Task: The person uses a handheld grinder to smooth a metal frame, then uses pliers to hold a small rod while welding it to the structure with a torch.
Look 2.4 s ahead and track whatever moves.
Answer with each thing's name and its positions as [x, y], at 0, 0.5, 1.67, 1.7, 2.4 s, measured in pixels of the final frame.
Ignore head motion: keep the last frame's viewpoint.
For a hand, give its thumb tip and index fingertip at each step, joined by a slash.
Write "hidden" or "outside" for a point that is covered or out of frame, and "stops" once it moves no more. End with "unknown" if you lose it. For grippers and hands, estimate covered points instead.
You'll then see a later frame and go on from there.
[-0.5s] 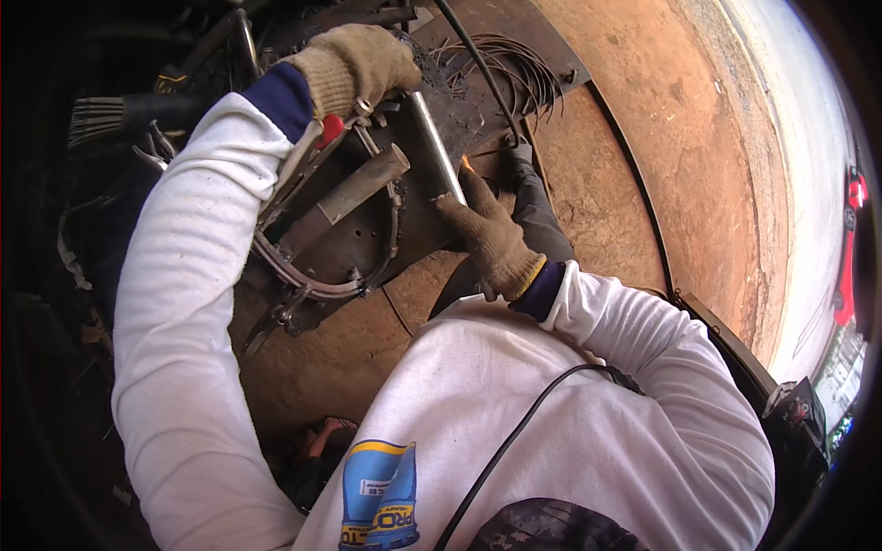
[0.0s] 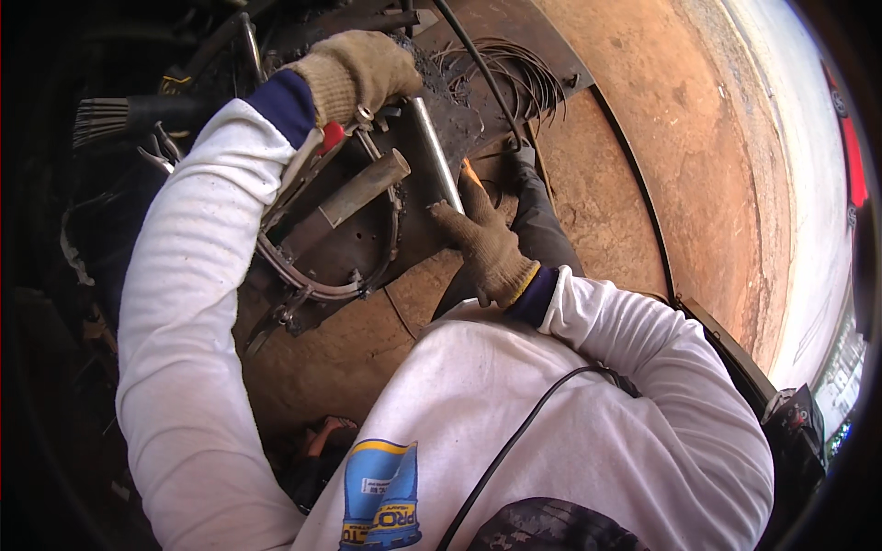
short silver metal pipe: [437, 156] [481, 155] [500, 73] [498, 72] [509, 68]
thin curved metal rod: hidden [411, 89] outside outside [370, 237]
left hand: [376, 106]/[398, 95] [384, 90]/[396, 78] outside outside [358, 232]/[355, 206]
right hand: [435, 208]/[454, 175] [512, 207]/[499, 191] [527, 71]/[520, 56] [527, 64]/[524, 48] [509, 210]/[476, 193]

